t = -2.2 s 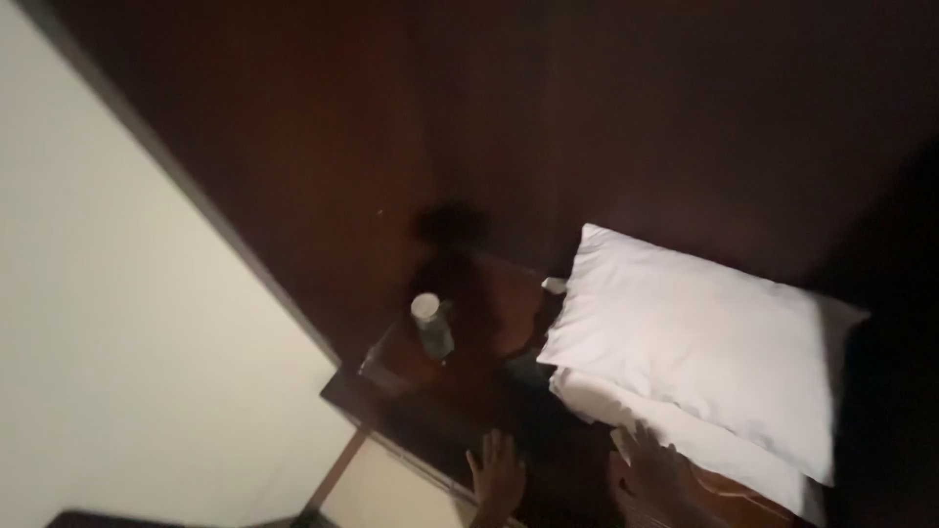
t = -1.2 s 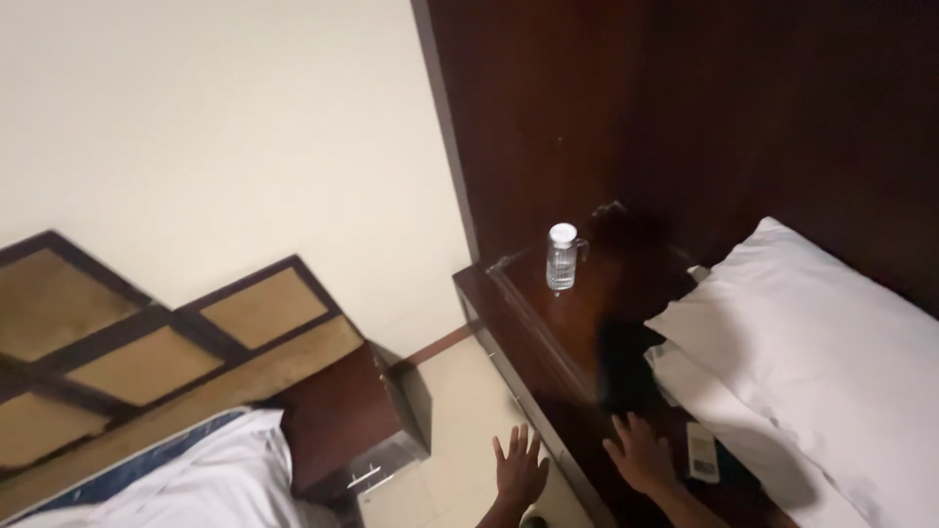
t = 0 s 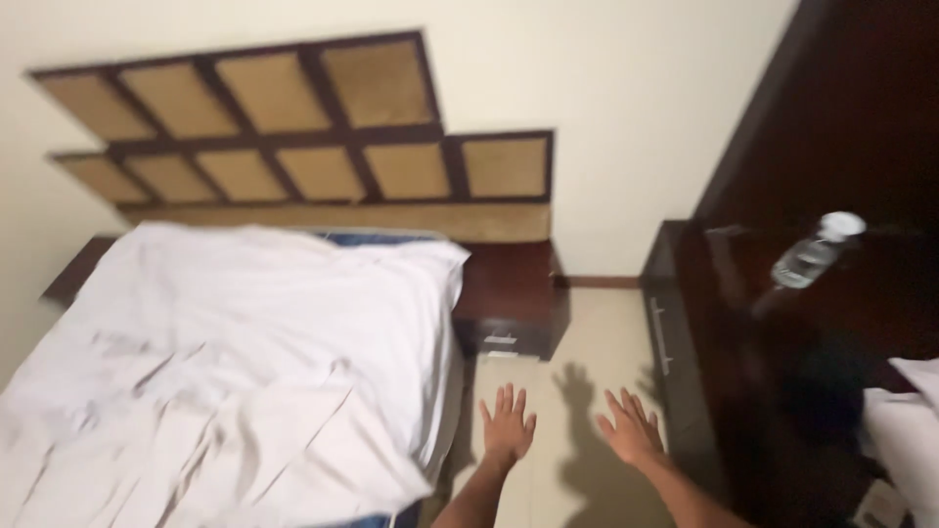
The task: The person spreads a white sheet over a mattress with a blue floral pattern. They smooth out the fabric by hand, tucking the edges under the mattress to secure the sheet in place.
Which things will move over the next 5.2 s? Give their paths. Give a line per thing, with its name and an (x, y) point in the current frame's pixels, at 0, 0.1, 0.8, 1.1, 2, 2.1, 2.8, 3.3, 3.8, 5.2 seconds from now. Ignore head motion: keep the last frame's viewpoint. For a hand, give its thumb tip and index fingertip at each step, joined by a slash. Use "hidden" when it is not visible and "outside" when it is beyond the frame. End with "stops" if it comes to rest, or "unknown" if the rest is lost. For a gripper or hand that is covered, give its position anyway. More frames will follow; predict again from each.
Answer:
cream bed sheet: (220, 455) (220, 455) (220, 455) (220, 455) (220, 455) (220, 455) (220, 455) (220, 455) (282, 469) (273, 466)
left hand: (531, 417)/(519, 390) (501, 425)/(487, 399) (412, 474)/(395, 457) (399, 480)/(377, 463) outside/(359, 509) outside/(341, 516) outside (386, 489)/(352, 486) (364, 482)/(340, 484) (361, 483)/(345, 478)
right hand: (597, 418)/(608, 391) (563, 422)/(573, 394) (474, 426)/(475, 396) (458, 416)/(457, 388) (434, 432)/(432, 401) (421, 429)/(420, 396) (410, 450)/(395, 424) (382, 463)/(363, 441) (357, 472)/(342, 450) (373, 460)/(353, 458)

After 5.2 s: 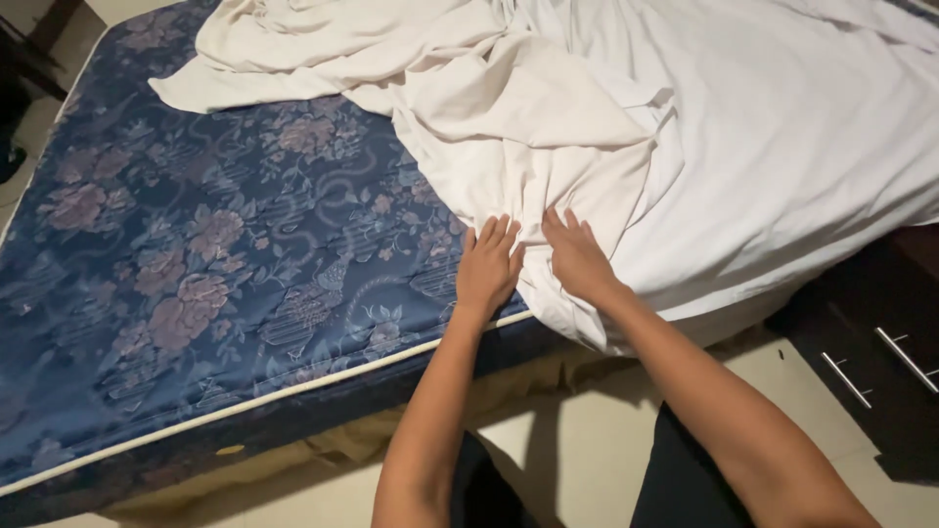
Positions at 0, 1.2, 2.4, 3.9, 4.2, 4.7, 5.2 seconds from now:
cream bed sheet: (477, 103) (467, 108) (429, 78) (442, 110) (431, 115) (434, 126) (425, 117)
white bed sheet: (763, 132) (763, 132) (763, 132) (763, 132) (763, 132) (684, 169) (661, 152)
left hand: (523, 248)/(517, 221) (521, 262)/(510, 235) (517, 264)/(505, 240) (485, 254)/(483, 238) (442, 287)/(424, 263) (476, 255)/(434, 219) (464, 253)/(454, 232)
right hand: (559, 250)/(545, 219) (547, 269)/(543, 233) (524, 265)/(510, 240) (520, 244)/(497, 210) (444, 286)/(431, 252) (486, 257)/(510, 212) (482, 241)/(485, 216)

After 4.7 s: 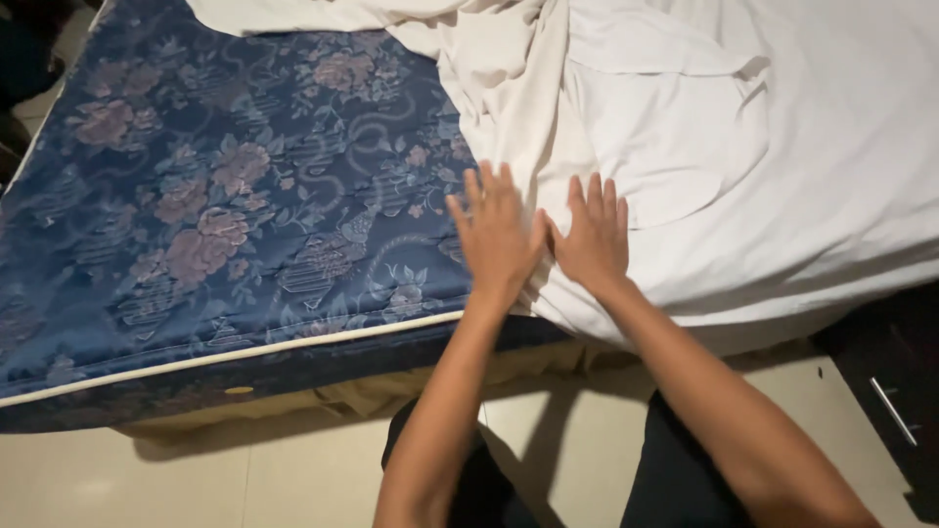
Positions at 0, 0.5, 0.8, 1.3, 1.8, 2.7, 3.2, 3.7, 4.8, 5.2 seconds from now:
cream bed sheet: (506, 73) (495, 64) (489, 69) (492, 79) (489, 89) (488, 75) (495, 100) (479, 102) (445, 57) (459, 64)
white bed sheet: (763, 154) (738, 144) (726, 161) (720, 165) (725, 169) (692, 152) (669, 167) (679, 187) (657, 155) (647, 158)
left hand: (538, 214)/(500, 171) (524, 212)/(515, 189) (464, 233)/(457, 212) (504, 262)/(481, 212) (525, 316)/(534, 236) (515, 284)/(519, 208) (506, 291)/(517, 235) (478, 328)/(494, 284) (425, 238)/(417, 218) (444, 200)/(407, 176)
right hand: (547, 219)/(579, 175) (546, 201)/(552, 175) (482, 235)/(483, 209) (510, 267)/(513, 211) (534, 315)/(540, 232) (499, 304)/(521, 212) (533, 301)/(518, 233) (515, 338)/(488, 283) (447, 250)/(457, 224) (460, 196)/(494, 152)

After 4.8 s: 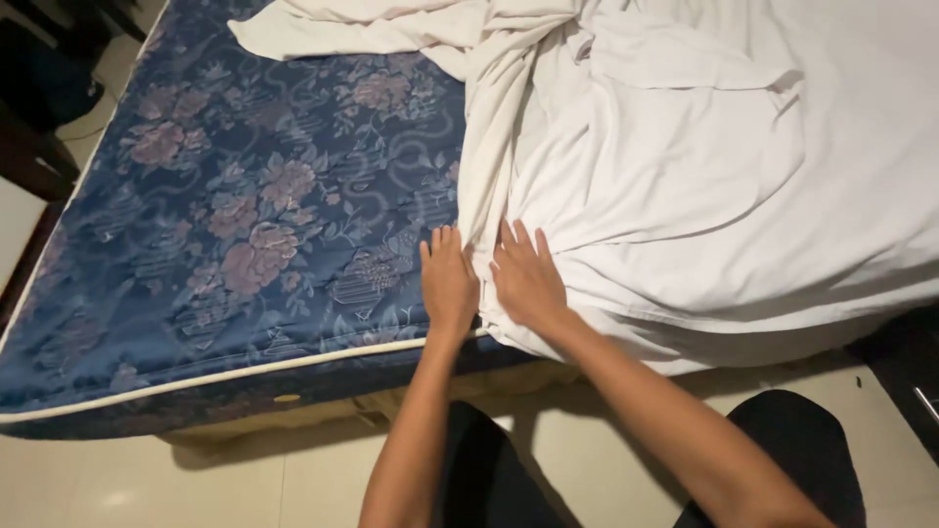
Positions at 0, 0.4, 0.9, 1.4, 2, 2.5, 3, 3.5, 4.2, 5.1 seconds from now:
cream bed sheet: (491, 73) (504, 80) (494, 101) (482, 91) (481, 110) (488, 85) (496, 97) (472, 86) (469, 56) (474, 52)
white bed sheet: (734, 161) (730, 164) (704, 178) (721, 174) (742, 177) (745, 165) (765, 145) (705, 156) (687, 164) (709, 167)
left hand: (469, 246)/(460, 227) (487, 209)/(449, 187) (480, 227)/(467, 206) (465, 242)/(434, 210) (550, 240)/(535, 208) (533, 254)/(531, 231) (521, 266)/(503, 229) (457, 231)/(457, 195) (472, 234)/(496, 199) (465, 209)/(472, 165)
right hand: (491, 258)/(499, 232) (505, 205)/(537, 162) (478, 221)/(496, 186) (479, 257)/(482, 218) (564, 250)/(570, 214) (546, 256)/(538, 239) (496, 217)/(514, 171) (480, 240)/(495, 193) (465, 246)/(507, 195) (500, 232)/(499, 182)

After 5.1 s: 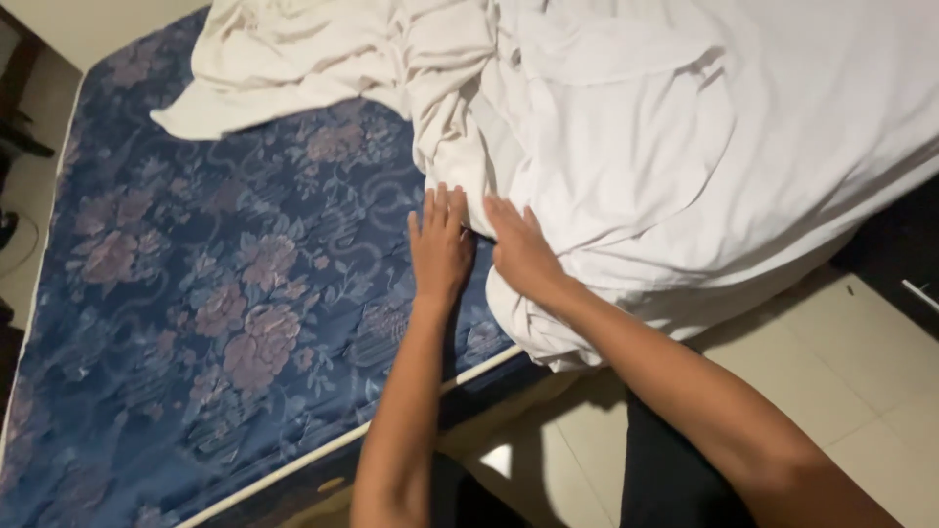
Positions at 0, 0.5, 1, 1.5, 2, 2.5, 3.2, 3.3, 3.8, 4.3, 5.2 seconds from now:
cream bed sheet: (440, 81) (463, 94) (453, 86) (430, 104) (432, 106) (409, 104) (413, 107) (406, 104) (399, 112) (406, 112) (405, 121)
white bed sheet: (697, 132) (714, 138) (709, 133) (677, 137) (672, 147) (658, 144) stops
left hand: (466, 232)/(463, 188) (544, 215)/(556, 175) (494, 234)/(504, 204) (467, 241)/(482, 200) (447, 256)/(459, 226) (413, 269)/(425, 225) (416, 276)/(424, 247) (409, 289)/(416, 255) (424, 314)/(433, 277) (417, 335)/(427, 295) (450, 293)/(442, 266)
right hand: (506, 246)/(494, 198) (555, 230)/(560, 178) (534, 237)/(514, 210) (483, 276)/(493, 215) (475, 277)/(463, 236) (429, 290)/(447, 222) (442, 294)/(426, 263) (436, 300)/(418, 269) (442, 344)/(434, 273) (452, 334)/(428, 295) (461, 295)/(457, 262)

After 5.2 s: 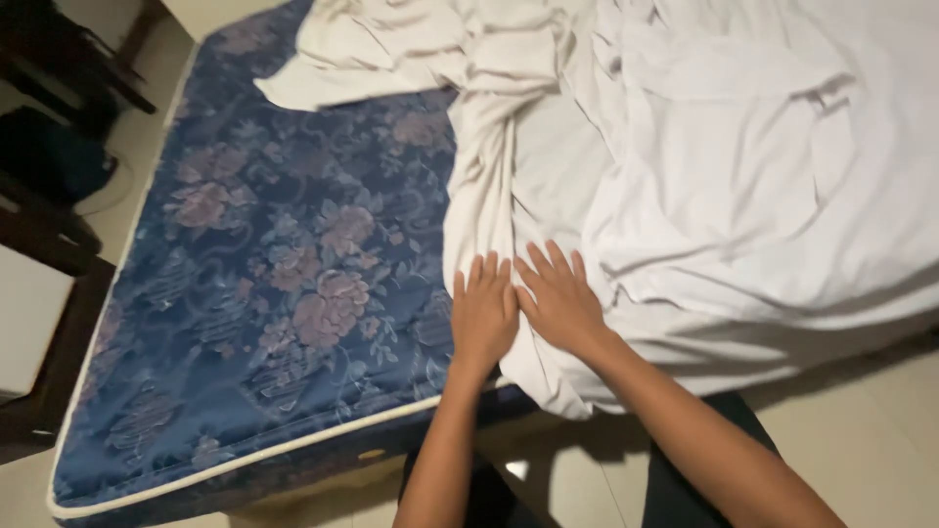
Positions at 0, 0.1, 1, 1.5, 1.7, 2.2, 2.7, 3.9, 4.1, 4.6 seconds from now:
white bed sheet: (770, 161) (770, 161) (770, 161) (771, 159) (763, 152) (763, 152) (779, 151) (806, 166) (806, 172) (784, 160)
left hand: (510, 288)/(505, 260) (508, 296)/(503, 264) (521, 273)/(515, 248) (482, 280)/(474, 251) (492, 259)/(472, 230) (501, 261)/(488, 237) (493, 264)/(481, 235) (634, 274)/(614, 231) (623, 267)/(615, 236) (587, 282)/(582, 254)
right hand: (520, 292)/(520, 259) (521, 295)/(521, 262) (535, 277)/(531, 247) (545, 274)/(546, 241) (525, 260)/(529, 221) (516, 279)/(514, 248) (552, 271)/(555, 233) (636, 271)/(649, 232) (643, 267)/(649, 236) (606, 277)/(603, 254)

